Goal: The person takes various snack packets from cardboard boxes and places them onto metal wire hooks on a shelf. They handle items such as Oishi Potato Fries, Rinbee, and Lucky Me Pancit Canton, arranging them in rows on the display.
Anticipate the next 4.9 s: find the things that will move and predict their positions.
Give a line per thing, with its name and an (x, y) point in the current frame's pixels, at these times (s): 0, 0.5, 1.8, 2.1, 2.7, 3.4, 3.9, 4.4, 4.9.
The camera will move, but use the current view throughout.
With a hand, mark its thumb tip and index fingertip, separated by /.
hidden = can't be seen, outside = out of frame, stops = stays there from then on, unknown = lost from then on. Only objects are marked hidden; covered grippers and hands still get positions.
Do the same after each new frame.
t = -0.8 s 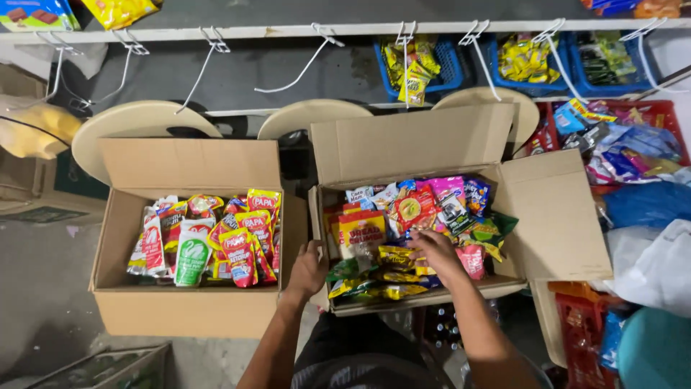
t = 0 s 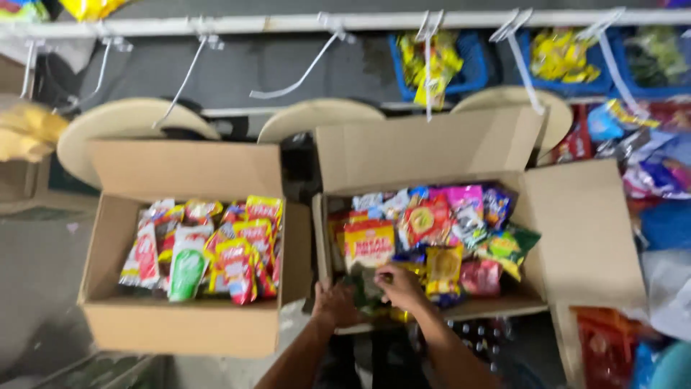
red instant noodle packet: (425, 221) (416, 210) (352, 221) (357, 229) (359, 229) (345, 230) (326, 237) (320, 226) (322, 231)
yellow Pillows snack packet: (408, 269) (408, 269) (408, 269) (394, 266) (418, 238) (411, 246) stops
yellow Pillows snack packet: (347, 303) (347, 303) (347, 303) (347, 303) (347, 303) (347, 303) (347, 303) (427, 208) (425, 196)
green wafer snack packet: (354, 282) (354, 282) (354, 282) (354, 282) (354, 282) (354, 282) (342, 271) (389, 241) (451, 202)
dark blue snack packet: hidden (406, 248) (406, 248) hidden hidden (469, 243) (461, 247) stops
small black and white packet: (469, 227) (469, 227) (422, 226) (421, 228) hidden hidden hidden hidden hidden
left hand: (365, 317)/(351, 287) (379, 255)/(380, 251) (346, 225)/(347, 222) (351, 235)/(352, 231) (354, 233)/(355, 227) (339, 234)/(339, 229) (325, 240)/(323, 235) (318, 229)/(317, 224) (319, 235)/(318, 229)
right hand: (373, 283)/(374, 277) (422, 212)/(427, 215) (434, 219)/(441, 205) (401, 275)/(391, 242) (428, 249)/(441, 230) (418, 240)/(422, 216) (359, 287)/(349, 275) (433, 219)/(438, 214) (401, 245)/(407, 224)

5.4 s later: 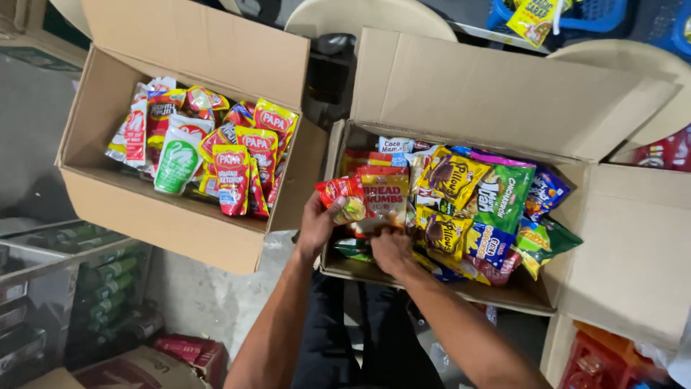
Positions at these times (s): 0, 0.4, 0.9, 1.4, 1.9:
red instant noodle packet: (342, 200) (351, 201) (366, 207) (421, 200) (426, 230)
green snack bag with yellow logo: (352, 250) (428, 208) (480, 187) hidden hidden
left hand: (342, 198)/(343, 189) (351, 200)/(351, 192) (366, 200)/(383, 204) (401, 193)/(408, 175) (411, 257)/(396, 209)
right hand: (381, 250)/(378, 242) (451, 228)/(454, 218) (494, 209)/(518, 197) (428, 224)/(438, 191) (465, 250)/(481, 181)

